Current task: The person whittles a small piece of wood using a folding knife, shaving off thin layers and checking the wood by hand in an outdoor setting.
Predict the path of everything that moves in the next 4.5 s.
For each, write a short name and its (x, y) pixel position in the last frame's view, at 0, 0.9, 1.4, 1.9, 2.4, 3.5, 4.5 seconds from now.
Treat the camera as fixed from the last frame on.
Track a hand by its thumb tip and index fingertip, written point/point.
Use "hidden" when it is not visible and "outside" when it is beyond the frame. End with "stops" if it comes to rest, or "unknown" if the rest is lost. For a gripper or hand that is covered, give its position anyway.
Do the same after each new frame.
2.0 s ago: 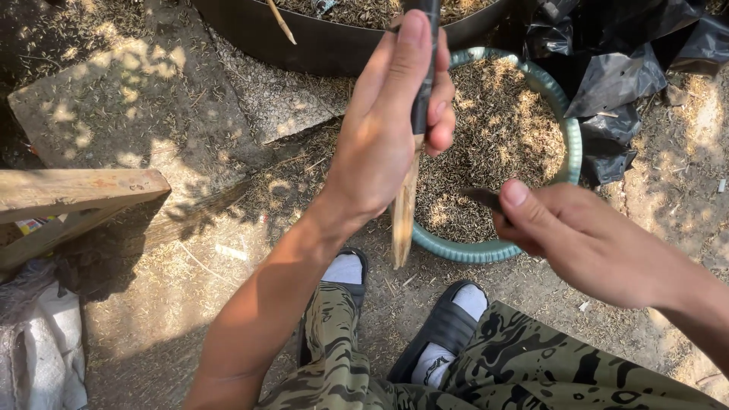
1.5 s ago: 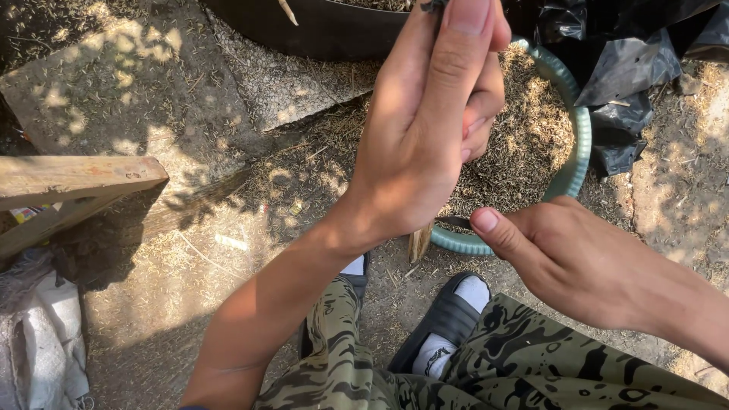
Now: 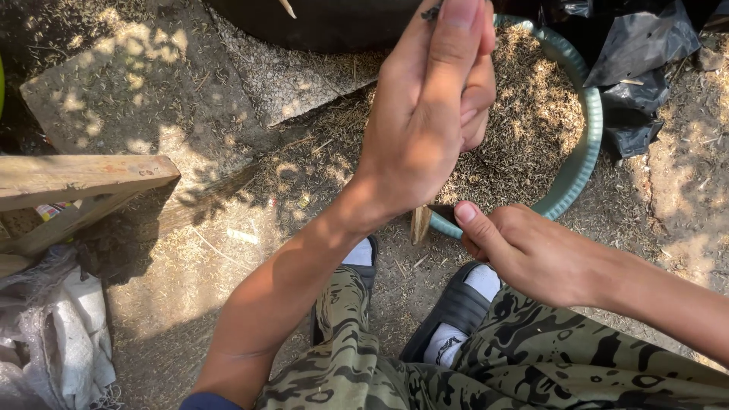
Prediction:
wooden stick with black tape wrap: (421, 219) (458, 163) (460, 177) (464, 204) (448, 141) (481, 173) (460, 155)
folding knife with black handle: (449, 212) (475, 180) (470, 174) (468, 192) (466, 203) hidden (482, 169)
left hand: outside/(478, 71) outside/(469, 53) outside/(475, 66) outside/(518, 59) outside/(443, 8) outside/(495, 58) outside/(468, 35)
right hand: (458, 209)/(520, 268) (495, 177)/(560, 249) (485, 170)/(541, 243) (479, 186)/(527, 251) (480, 201)/(538, 247) (460, 227)/(515, 272) (499, 168)/(575, 239)

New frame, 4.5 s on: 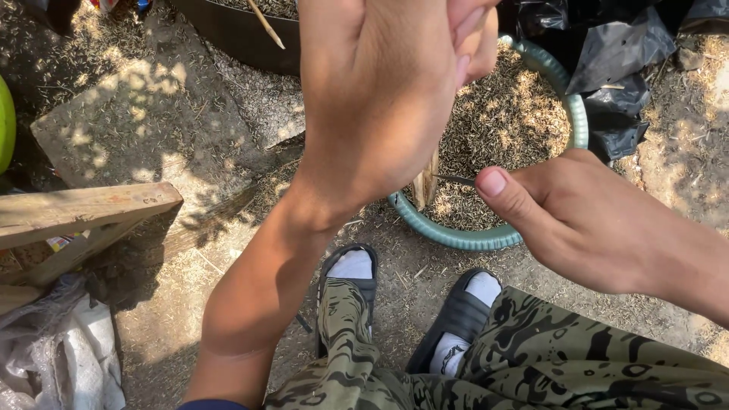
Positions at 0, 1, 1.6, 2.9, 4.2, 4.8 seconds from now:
wooden stick with black tape wrap: (428, 177) (427, 208) (435, 143) (442, 159) (450, 132) (453, 137)
folding knife with black handle: (467, 182) (462, 191) hidden (453, 177) (475, 152) (468, 160)
left hand: outside/(426, 68) outside/(475, 79) outside/(425, 15) outside/(467, 38) outside/(442, 11) outside/(440, 14)
right hand: (482, 181)/(562, 246) (476, 188)/(554, 257) (484, 160)/(551, 210) (473, 174)/(520, 236) (497, 149)/(560, 216) (489, 158)/(547, 227)

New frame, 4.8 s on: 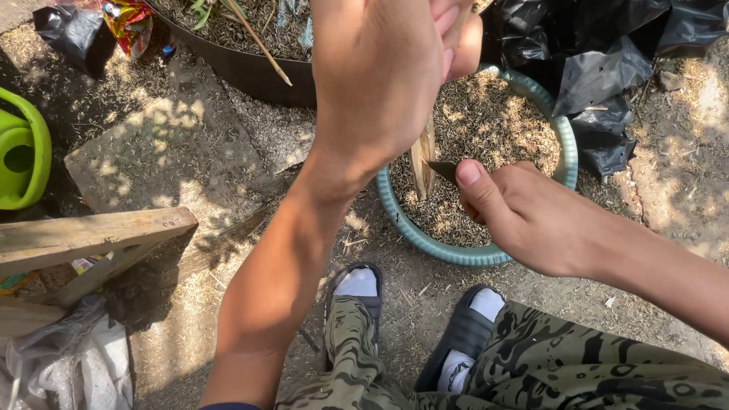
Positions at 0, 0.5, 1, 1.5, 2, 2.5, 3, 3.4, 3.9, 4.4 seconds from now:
wooden stick with black tape wrap: (424, 148) (424, 156) (408, 110) (432, 126) (439, 129) (390, 90) (415, 120) (410, 124) (414, 128) (422, 137)
folding knife with black handle: (449, 171) (443, 182) (477, 167) (461, 146) (454, 163) (466, 147) (453, 153) (457, 160) (464, 170) (461, 164)
left hand: outside/(404, 49) outside/(419, 47) outside/(373, 41) outside/(407, 25) outside/(414, 28) outside/(332, 5) outside/(383, 12) outside/(366, 26) outside/(380, 38) outside/(397, 43)
right hand: (466, 167)/(526, 230) (456, 196)/(508, 247) (495, 166)/(541, 222) (481, 141)/(542, 212) (478, 165)/(526, 229) (483, 149)/(538, 207) (470, 151)/(531, 214) (471, 173)/(517, 220) (483, 171)/(530, 206) (475, 163)/(526, 208)

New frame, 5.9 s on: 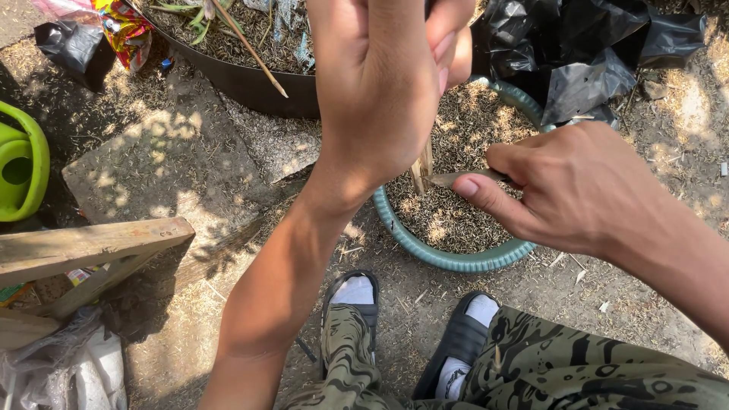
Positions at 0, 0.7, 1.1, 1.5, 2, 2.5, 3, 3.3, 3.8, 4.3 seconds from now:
wooden stick with black tape wrap: (424, 159) (422, 144) (419, 147) (409, 144) (319, 59) (411, 147) (414, 157) (417, 153) (384, 125) (411, 141)
folding knife with black handle: (478, 177) (456, 167) (455, 169) (444, 181) (455, 186) (467, 191) (449, 188) (449, 197) (466, 182) (453, 170)
left hand: outside/(427, 48) outside/(396, 58) outside/(392, 55) outside/(386, 52) outside/(357, 52) outside/(371, 58) outside/(372, 61) outside/(374, 60) outside/(357, 30) outside/(367, 56)
right hand: (460, 189)/(531, 197) (464, 164)/(527, 216) (468, 165)/(530, 220) (460, 182)/(533, 235) (450, 229)/(515, 258) (478, 183)/(553, 236) (463, 190)/(540, 243) (465, 199)/(541, 248) (478, 186)/(542, 229) (465, 168)/(532, 224)

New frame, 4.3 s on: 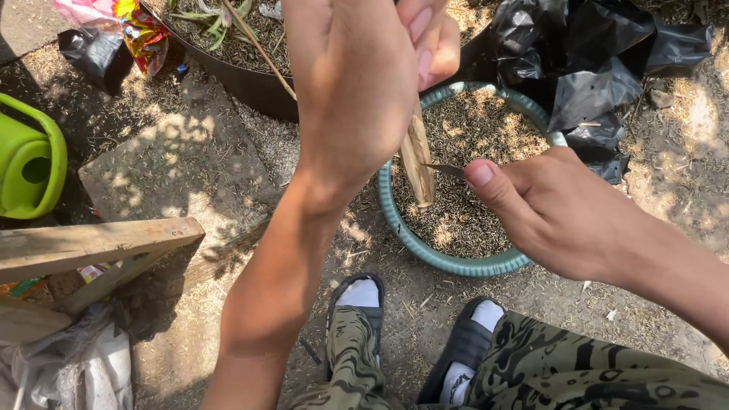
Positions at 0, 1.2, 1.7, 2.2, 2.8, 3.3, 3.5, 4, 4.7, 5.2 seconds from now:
wooden stick with black tape wrap: (415, 142) (391, 90) (419, 146) (424, 156) (390, 121) (388, 136) (406, 147) (416, 148) (390, 139) (428, 171)
folding knife with black handle: (457, 172) hidden (466, 178) (456, 178) (461, 186) (464, 192) (459, 191) (452, 195) (485, 186) (492, 179)
left hand: outside/(373, 60) outside/(353, 37) outside/(390, 59) outside/(400, 63) outside/(379, 57) outside/(348, 58) outside/(382, 61) outside/(394, 61) outside/(367, 41) outside/(414, 66)
right hand: (468, 170)/(534, 226) (462, 221)/(521, 258) (481, 176)/(552, 238) (468, 180)/(535, 243) (458, 236)/(519, 271) (475, 192)/(531, 245) (479, 187)/(531, 242) (463, 193)/(527, 251) (469, 194)/(517, 220) (463, 197)/(534, 211)

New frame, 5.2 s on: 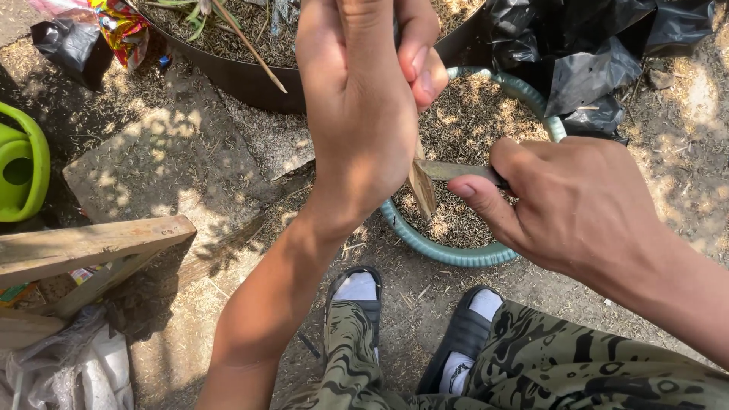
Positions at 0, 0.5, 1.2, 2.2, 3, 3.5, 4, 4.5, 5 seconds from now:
wooden stick with black tape wrap: (419, 171) (393, 137) (398, 129) (404, 153) (353, 115) (397, 144) (404, 150) (387, 139) (415, 159)
folding knife with black handle: (487, 174) (490, 177) (488, 180) (441, 191) (450, 223) (446, 192) (443, 201) (467, 195) (456, 176)
left hand: outside/(402, 59) outside/(365, 57) outside/(363, 58) outside/(394, 51) outside/(345, 59) outside/(388, 45) outside/(388, 53) outside/(377, 50) outside/(412, 49)
right hand: (458, 194)/(532, 205) (459, 201)/(539, 209) (461, 199)/(546, 208) (454, 191)/(533, 239) (460, 220)/(531, 251) (455, 190)/(536, 250) (457, 219)/(530, 264) (478, 198)/(544, 247) (468, 175)/(530, 235)

